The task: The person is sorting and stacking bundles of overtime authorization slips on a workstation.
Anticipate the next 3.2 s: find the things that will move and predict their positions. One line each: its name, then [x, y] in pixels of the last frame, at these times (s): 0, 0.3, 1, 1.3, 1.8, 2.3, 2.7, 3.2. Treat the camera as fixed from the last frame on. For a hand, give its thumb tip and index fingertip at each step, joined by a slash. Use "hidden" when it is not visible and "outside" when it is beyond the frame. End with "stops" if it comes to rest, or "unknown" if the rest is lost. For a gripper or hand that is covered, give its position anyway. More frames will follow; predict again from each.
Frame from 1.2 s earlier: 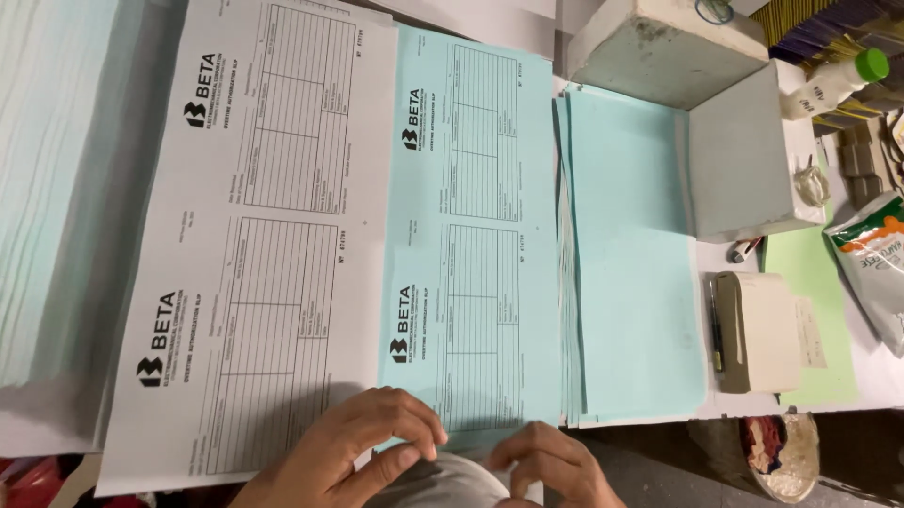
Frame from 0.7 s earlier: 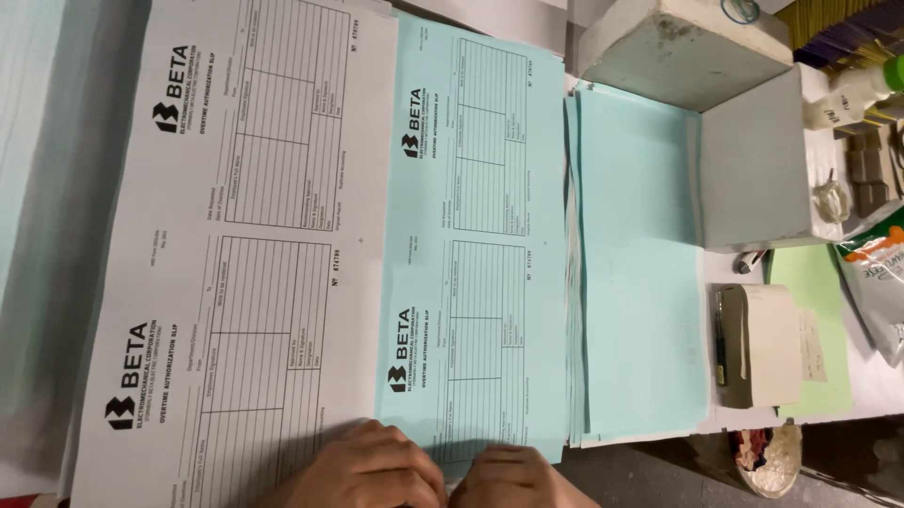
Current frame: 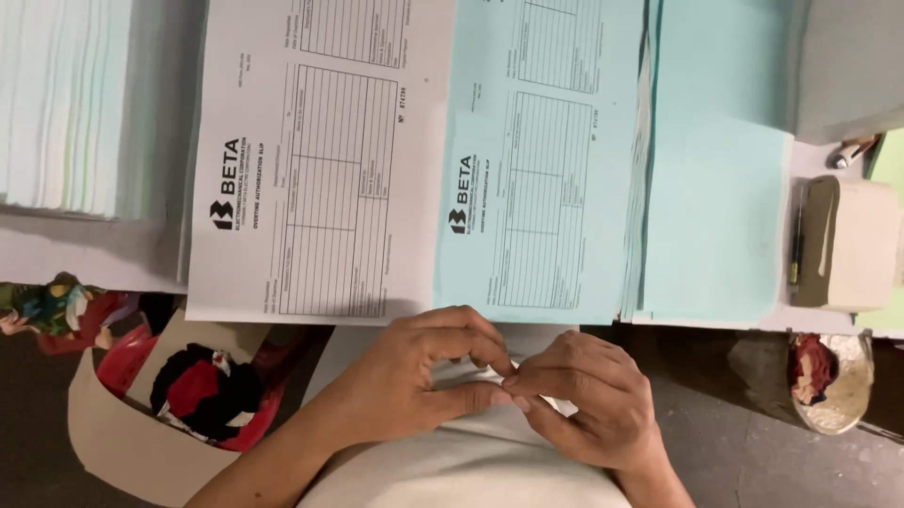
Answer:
white printed overtime slip sheet: [329, 73] [329, 73] [329, 73] [329, 73] [329, 73] [329, 73] [340, 78] [360, 84]
left hand: [499, 403]/[504, 377] [503, 418]/[510, 397] [502, 425]/[495, 405] [501, 424]/[492, 405] [432, 369]/[442, 387] [143, 360]/[146, 350] [95, 340]/[71, 320] [269, 331]/[251, 310]
right hand: [514, 388]/[518, 380] [514, 395]/[521, 396] [520, 412]/[523, 411] [518, 410]/[530, 414] [490, 402]/[512, 400] [302, 411]/[294, 388] [339, 317]/[329, 275] [440, 274]/[436, 256]

